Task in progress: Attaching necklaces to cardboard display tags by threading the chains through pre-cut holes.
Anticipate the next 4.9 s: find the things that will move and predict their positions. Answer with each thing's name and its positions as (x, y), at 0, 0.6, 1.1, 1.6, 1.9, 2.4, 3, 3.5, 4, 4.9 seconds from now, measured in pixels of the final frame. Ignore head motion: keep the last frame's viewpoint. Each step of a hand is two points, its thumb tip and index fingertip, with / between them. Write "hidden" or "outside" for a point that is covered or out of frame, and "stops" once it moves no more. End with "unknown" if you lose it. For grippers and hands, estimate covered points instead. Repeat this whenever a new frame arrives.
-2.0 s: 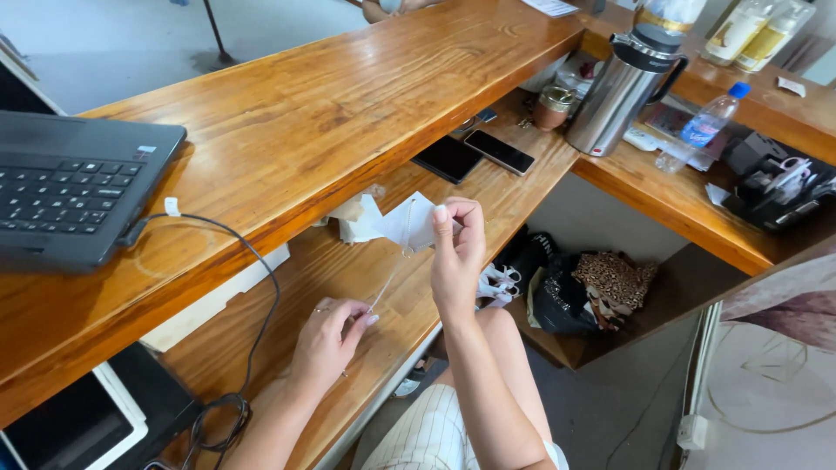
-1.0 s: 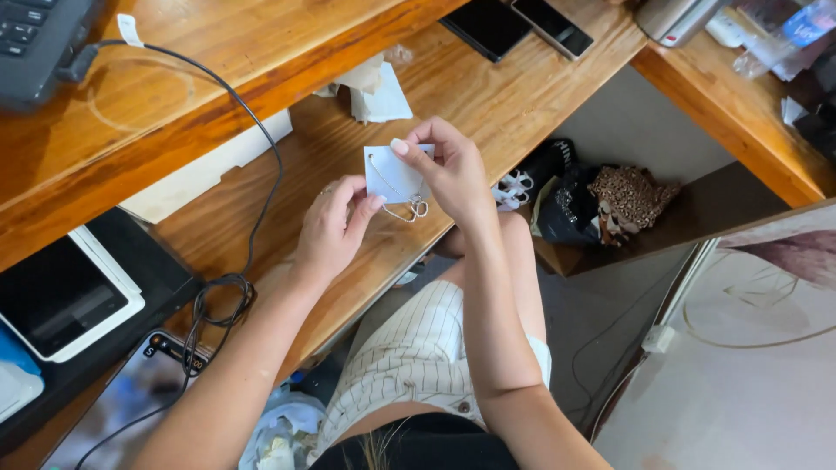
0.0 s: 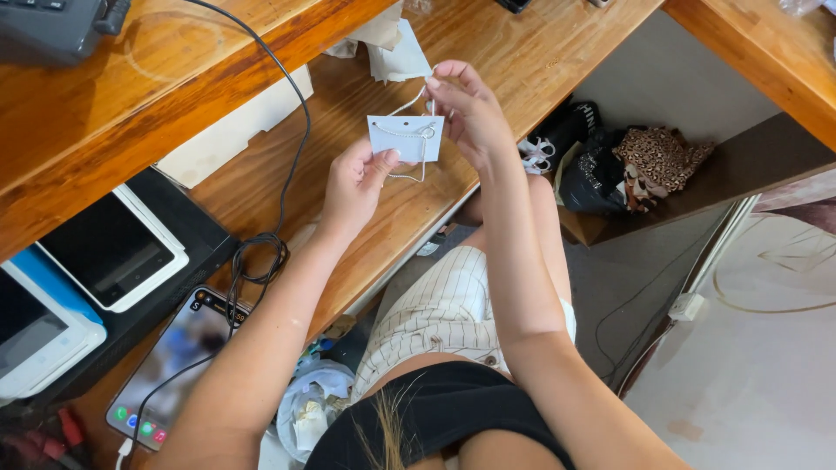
white cardboard display tag: (405, 138) (405, 145) (430, 182) (408, 153) (412, 160) (414, 168) (417, 168) (391, 141) (383, 137) (390, 139)
silver chain necklace: (423, 133) (417, 150) (429, 174) (420, 143) (425, 152) (423, 161) (422, 156) (399, 128) (389, 124) (454, 118)
left hand: (395, 153)/(403, 140) (395, 141)/(387, 148) (431, 188)/(420, 195) (405, 159)/(409, 143) (402, 155)/(409, 155) (404, 160)/(413, 162) (403, 162)/(415, 157) (379, 140)/(388, 131) (379, 140)/(386, 126) (378, 146)/(355, 118)
right hand: (427, 85)/(438, 75) (405, 142)/(400, 140) (407, 84)/(415, 95) (424, 90)/(433, 93) (418, 109)/(390, 94) (402, 136)/(389, 134) (440, 66)/(432, 89) (449, 95)/(440, 89) (393, 127)/(404, 120) (511, 94)/(505, 91)

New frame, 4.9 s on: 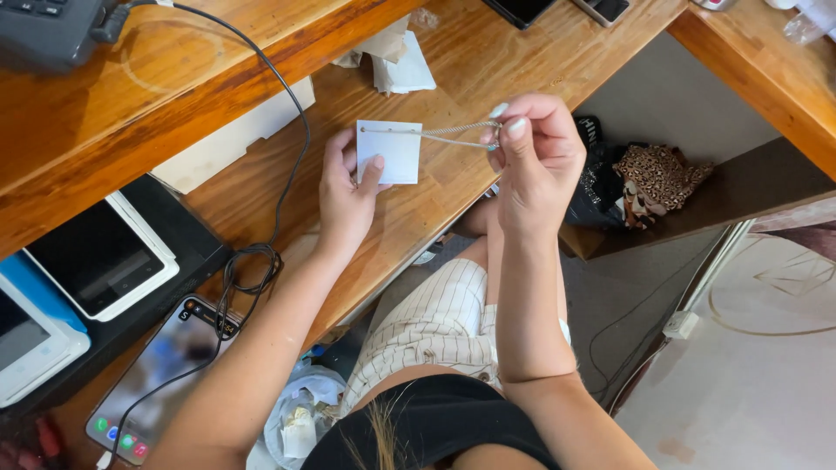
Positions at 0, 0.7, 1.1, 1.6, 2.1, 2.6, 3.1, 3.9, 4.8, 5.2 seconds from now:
white cardboard display tag: (389, 151) (392, 192) (389, 192) (395, 191) (396, 190) (393, 187) (391, 188) (387, 185) (441, 154) (407, 173)
silver chain necklace: (455, 134) (390, 156) (389, 156) (397, 155) (396, 155) (399, 155) (385, 160) (375, 164) (405, 134) (400, 149)
left hand: (377, 158)/(355, 129) (393, 159)/(383, 134) (393, 162)/(384, 145) (406, 166)/(394, 152) (403, 164)/(390, 150) (391, 161)/(379, 149) (395, 159)/(379, 152) (348, 148)/(346, 147) (358, 162)/(367, 166) (416, 183)/(395, 151)
right hand: (514, 116)/(508, 111) (389, 148)/(388, 141) (390, 145)/(394, 142) (405, 139)/(403, 140) (409, 140)/(407, 139) (419, 137)/(416, 139) (385, 151)/(395, 154) (392, 160)/(386, 134) (454, 107)/(446, 92) (432, 122)/(387, 111)

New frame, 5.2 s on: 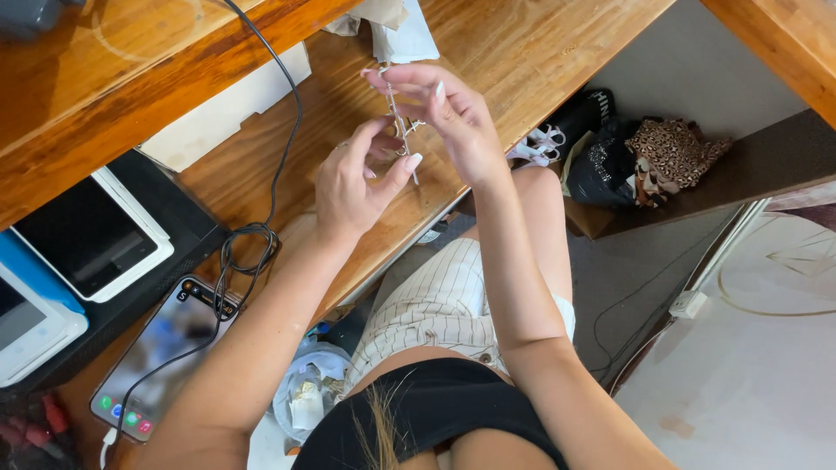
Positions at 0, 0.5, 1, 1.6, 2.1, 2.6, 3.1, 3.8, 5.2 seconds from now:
white cardboard display tag: (406, 146) (385, 139) (383, 139) (395, 149) (391, 147) (394, 149) (398, 173) (393, 124) (362, 100)
silver chain necklace: (398, 120) (386, 120) (411, 122) (402, 133) (420, 126) (401, 128) (408, 154) (402, 156) (399, 166)
left hand: (416, 157)/(394, 123) (383, 134)/(385, 126) (395, 137)/(387, 131) (407, 150)/(406, 144) (400, 149)/(401, 139) (407, 148)/(404, 146) (402, 150)/(402, 163) (374, 139)/(378, 131) (347, 124)/(356, 113)
right hand: (431, 88)/(384, 77) (439, 80)/(407, 68) (417, 129)/(421, 123) (438, 101)/(418, 104) (447, 107)/(445, 121) (429, 122)/(415, 136) (412, 142)/(400, 144) (409, 126)/(423, 106) (410, 110)/(412, 104)

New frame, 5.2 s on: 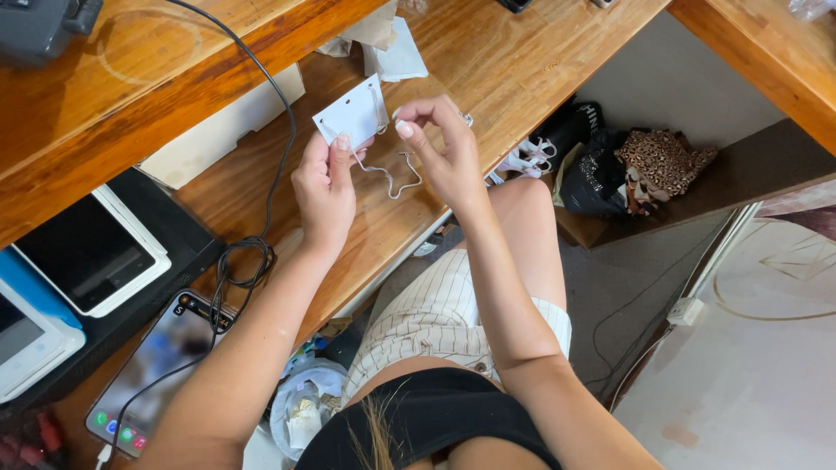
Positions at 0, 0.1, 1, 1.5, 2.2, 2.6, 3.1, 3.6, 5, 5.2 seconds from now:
white cardboard display tag: (353, 115) (354, 118) (352, 127) (350, 124) (362, 129) (347, 125) (367, 131) (351, 128) (357, 124) (357, 123)
silver chain necklace: (389, 176) (388, 184) (393, 161) (384, 156) (386, 159) (379, 157) (383, 174) (384, 158) (389, 162) (392, 165)
left hand: (339, 137)/(347, 127) (342, 139)/(352, 129) (361, 136)/(365, 139) (358, 138)/(360, 137) (369, 140)/(370, 143) (356, 136)/(359, 136) (365, 152)/(360, 149) (352, 143)/(356, 145) (361, 134)/(363, 137) (360, 137)/(362, 142)
right hand: (398, 123)/(400, 117) (381, 123)/(391, 107) (457, 119)/(442, 129) (394, 133)/(417, 122) (386, 128)/(402, 126) (386, 158)/(388, 154) (370, 141)/(389, 133) (383, 147)/(392, 142) (379, 153)/(378, 151) (377, 145)/(378, 144)

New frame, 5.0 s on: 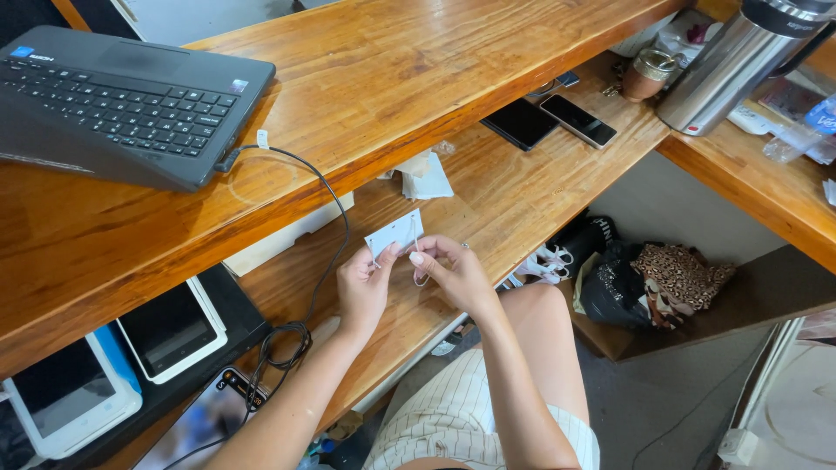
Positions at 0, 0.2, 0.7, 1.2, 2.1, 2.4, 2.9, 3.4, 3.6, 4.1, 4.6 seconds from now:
white cardboard display tag: (395, 235) (395, 234) (412, 238) (418, 234) (419, 239) (399, 245) (401, 251) stops
silver chain necklace: (418, 266) (421, 269) (425, 273) (426, 275) (431, 280) (429, 271) (428, 240) (421, 248) (414, 248) (404, 253) (412, 255)
left hand: (398, 243)/(398, 245) (396, 245)/(397, 249) (375, 240)/(382, 243) (369, 244)/(386, 249) (398, 267)/(409, 271) (412, 257)/(413, 264) (414, 258)/(415, 265) (402, 251)/(404, 250) (408, 256)/(409, 252) (403, 250)/(406, 259) (405, 251)/(410, 266)
right hand: (411, 259)/(409, 257) (409, 252)/(410, 251) (426, 241)/(430, 249) (435, 237)/(438, 248) (428, 240)/(436, 258) (421, 252)/(424, 240) (449, 244)/(443, 236) (432, 243)/(434, 221) (412, 243)/(417, 229) (403, 248)/(407, 239) (406, 251)/(412, 239)

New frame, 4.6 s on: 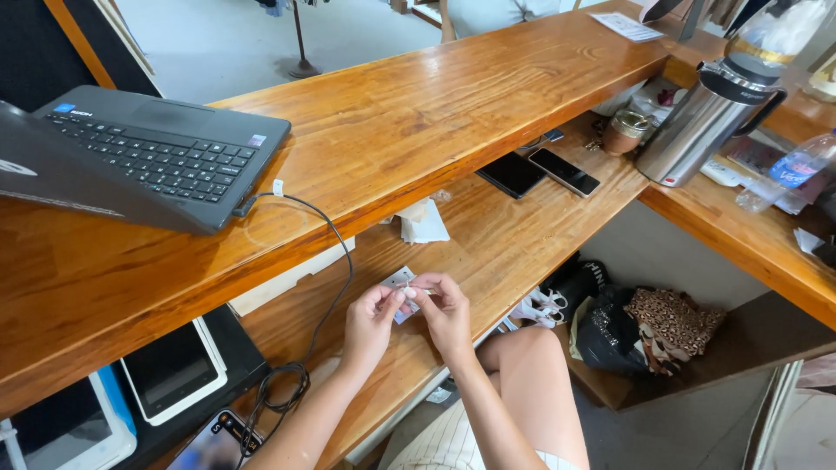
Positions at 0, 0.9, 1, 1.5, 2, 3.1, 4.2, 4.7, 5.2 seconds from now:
white cardboard display tag: (401, 291) (398, 288) (398, 287) (400, 291) (407, 296) (373, 268) (384, 267) (399, 277) (407, 291)
silver chain necklace: (411, 291) (405, 294) (405, 295) (415, 300) (438, 291) (432, 306) (401, 303) (409, 307) (416, 314)
left hand: (405, 287)/(409, 302) (400, 281)/(410, 301) (405, 282)/(414, 298) (404, 290)/(409, 304) (417, 322)/(387, 292) (363, 280)/(360, 282) (372, 277)/(376, 274) (381, 279)/(389, 280) (389, 278)/(392, 268)
right hand: (406, 287)/(412, 276) (405, 288)/(405, 293) (408, 288)/(409, 295) (428, 280)/(424, 285) (469, 275)/(458, 277) (558, 286)/(545, 283) (420, 289)/(422, 288) (419, 281)/(419, 280) (416, 286)/(414, 287)

